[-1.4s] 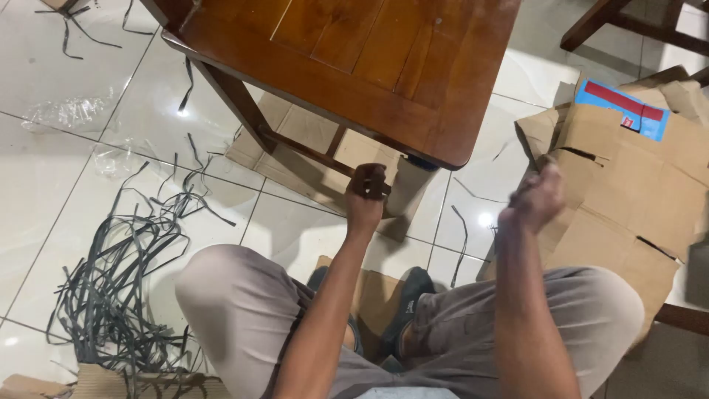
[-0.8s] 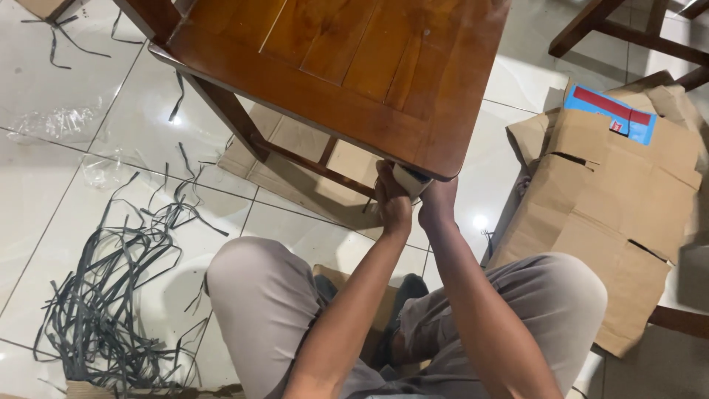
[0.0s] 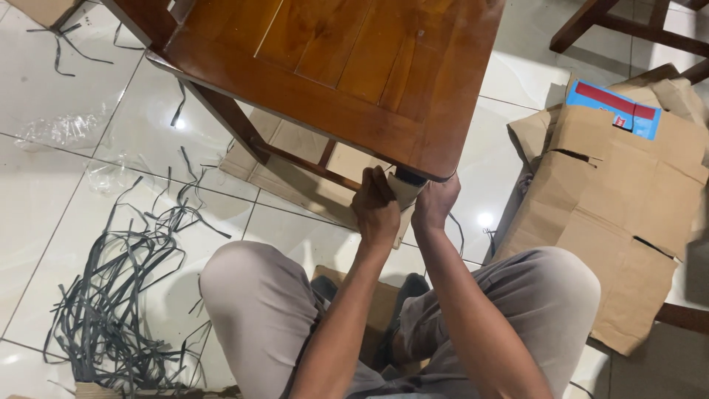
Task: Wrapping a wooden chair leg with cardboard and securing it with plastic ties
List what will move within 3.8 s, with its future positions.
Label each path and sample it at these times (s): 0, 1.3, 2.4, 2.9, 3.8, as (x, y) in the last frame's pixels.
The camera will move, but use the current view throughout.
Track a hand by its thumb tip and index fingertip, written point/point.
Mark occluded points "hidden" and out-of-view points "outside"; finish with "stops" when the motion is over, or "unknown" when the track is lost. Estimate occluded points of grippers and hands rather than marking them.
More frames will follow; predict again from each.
black plastic tie: hidden hidden (399, 227) (398, 205) (407, 213)
left hand: (384, 180)/(382, 175) (415, 206)/(426, 212) (401, 217)/(408, 227) (404, 220)/(413, 225) (405, 221)/(405, 224)
right hand: (421, 156)/(427, 156) (397, 234)/(399, 227) (408, 197)/(425, 202) (399, 199)/(414, 209) (419, 203)/(417, 206)

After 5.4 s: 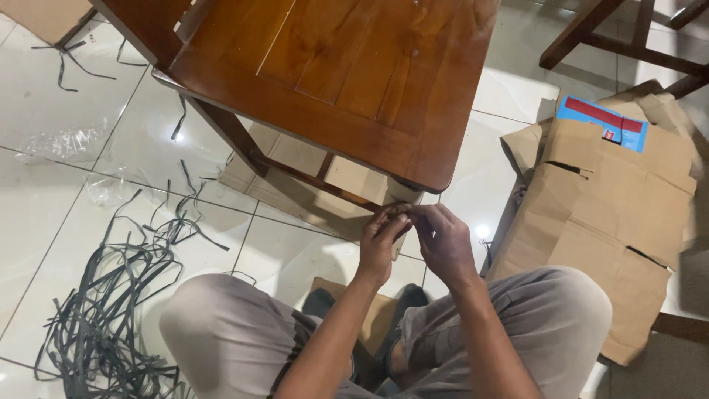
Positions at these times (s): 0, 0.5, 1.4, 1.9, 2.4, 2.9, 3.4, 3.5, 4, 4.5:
left hand: (408, 213)/(407, 210) (403, 215)/(400, 214) (393, 210)/(394, 213) (401, 215)/(410, 207) (391, 195)/(394, 204) (390, 193)/(390, 205) (394, 216)/(397, 223) (404, 225)/(403, 227) (409, 222)/(409, 225) (407, 211)/(408, 208)
right hand: (414, 217)/(411, 213) (418, 221)/(422, 209) (428, 203)/(428, 210) (430, 203)/(428, 209) (426, 216)/(420, 207) (420, 211)/(415, 205) (424, 211)/(417, 202) (422, 211)/(416, 204) (409, 219)/(405, 208) (415, 209)/(411, 208)

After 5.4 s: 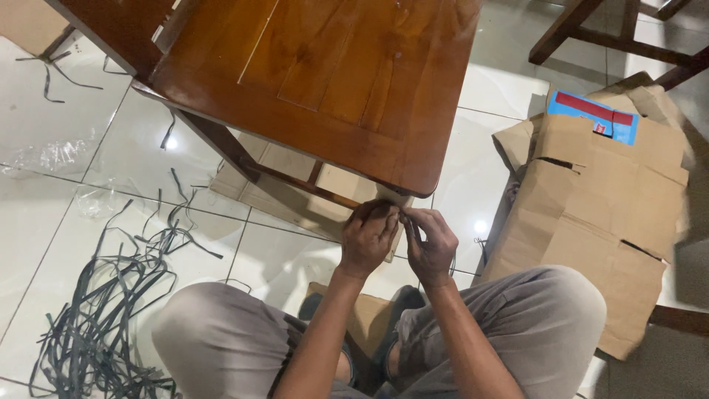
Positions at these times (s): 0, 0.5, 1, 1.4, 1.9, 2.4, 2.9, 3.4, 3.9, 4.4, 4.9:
left hand: (395, 212)/(395, 210) (395, 213)/(396, 209) (394, 212)/(394, 208) (398, 215)/(398, 212) (396, 216)/(397, 213) (385, 214)/(384, 212) (386, 211)/(387, 210) (390, 209)/(389, 209) (384, 210)/(384, 214) (380, 209)/(372, 203) (391, 224)/(376, 199)
right hand: (406, 215)/(404, 212) (404, 215)/(404, 215) (402, 221)/(400, 212) (402, 219)/(400, 216) (400, 219)/(399, 216) (415, 215)/(413, 208) (412, 214)/(413, 212) (410, 213)/(413, 217) (413, 214)/(413, 220) (407, 218)/(415, 206) (390, 227)/(405, 205)

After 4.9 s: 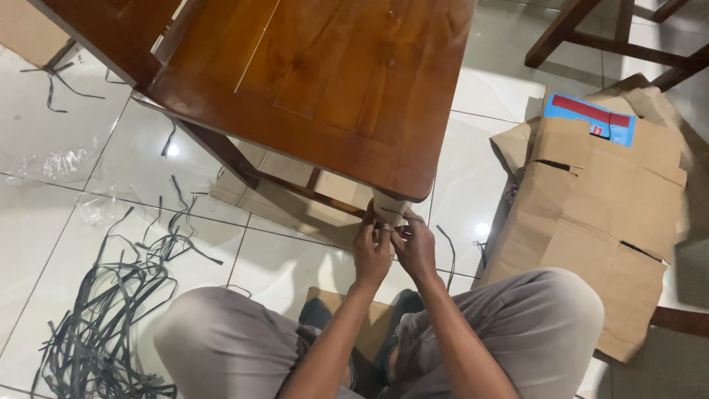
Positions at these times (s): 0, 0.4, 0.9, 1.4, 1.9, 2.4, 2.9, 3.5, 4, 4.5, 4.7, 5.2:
black plastic tie: (196, 250) (196, 250) (196, 250) (196, 250) (196, 250) (196, 250) (196, 250) (205, 257) (246, 245) (336, 243) (347, 240) (437, 254)
left hand: (389, 225)/(374, 201) (384, 227)/(377, 214) (391, 223)/(379, 204) (402, 222)/(379, 194) (385, 232)/(368, 203) (327, 248)/(321, 243) (248, 301)/(245, 293) (222, 277)/(203, 268) (227, 279)/(225, 267) (325, 293)/(328, 289) (333, 262)/(336, 257) (354, 236)/(358, 238)
right hand: (388, 228)/(404, 206) (388, 225)/(403, 203) (391, 229)/(396, 217) (395, 223)/(396, 227) (380, 243)/(399, 233) (329, 284)/(331, 276) (269, 329)/(270, 323) (276, 328)/(282, 316) (269, 296)/(273, 290) (320, 239)/(318, 242) (334, 248)/(337, 257) (436, 240)/(439, 250)

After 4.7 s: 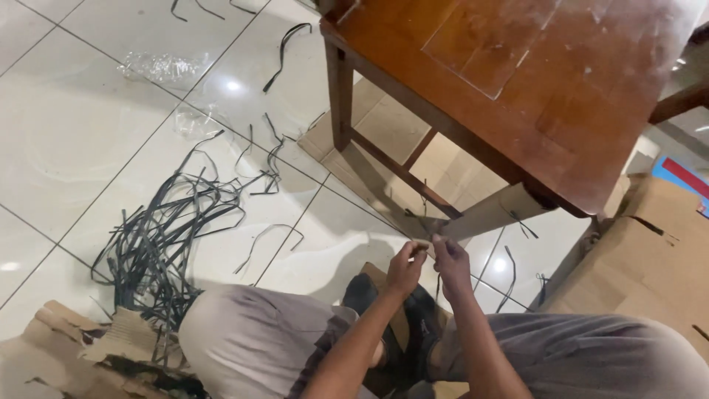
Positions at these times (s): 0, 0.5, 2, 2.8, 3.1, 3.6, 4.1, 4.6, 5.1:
black plastic tie: (430, 235) (518, 282) (463, 258) (467, 252) (458, 245) stops
left hand: (426, 251)/(426, 248) (453, 234)/(452, 237) (470, 250)/(470, 253) (475, 255)/(470, 253) (466, 259)/(464, 253) (465, 260)/(463, 250) (466, 258)/(463, 253) (478, 241)/(474, 243) (468, 240)/(473, 246)
right hand: (435, 238)/(433, 248) (539, 269)/(541, 279) (495, 258)/(492, 254) (497, 257)/(496, 252) (480, 248)/(479, 251) (486, 249)/(481, 251) stops

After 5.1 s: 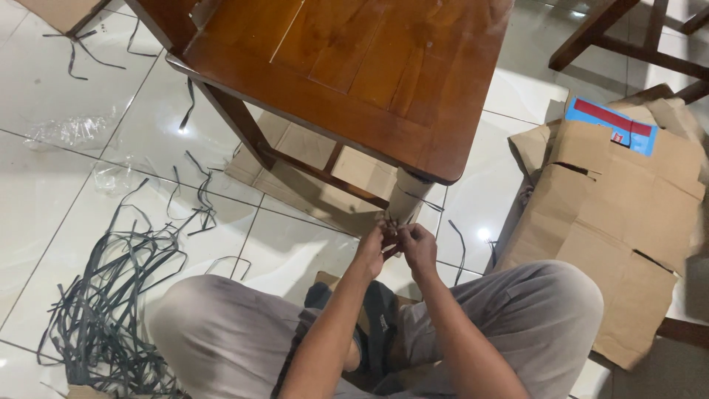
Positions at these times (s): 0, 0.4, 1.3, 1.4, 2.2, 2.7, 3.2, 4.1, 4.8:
black plastic tie: (394, 227) (392, 223) (397, 217) stops
left hand: (387, 221)/(394, 224) (391, 233)/(393, 229) (374, 208)/(376, 214) (373, 208)/(374, 212) (380, 219)/(382, 217) (366, 198)/(367, 205) (366, 192)/(366, 199) (386, 212)/(391, 217) (382, 214)/(378, 217)
right hand: (400, 229)/(398, 233) (398, 234)/(397, 231) (415, 223)/(417, 221) (414, 228)/(417, 224) (413, 218)/(407, 222) (417, 218)/(409, 218) (419, 219)/(412, 215) (408, 225)/(402, 218) (405, 222)/(405, 219)

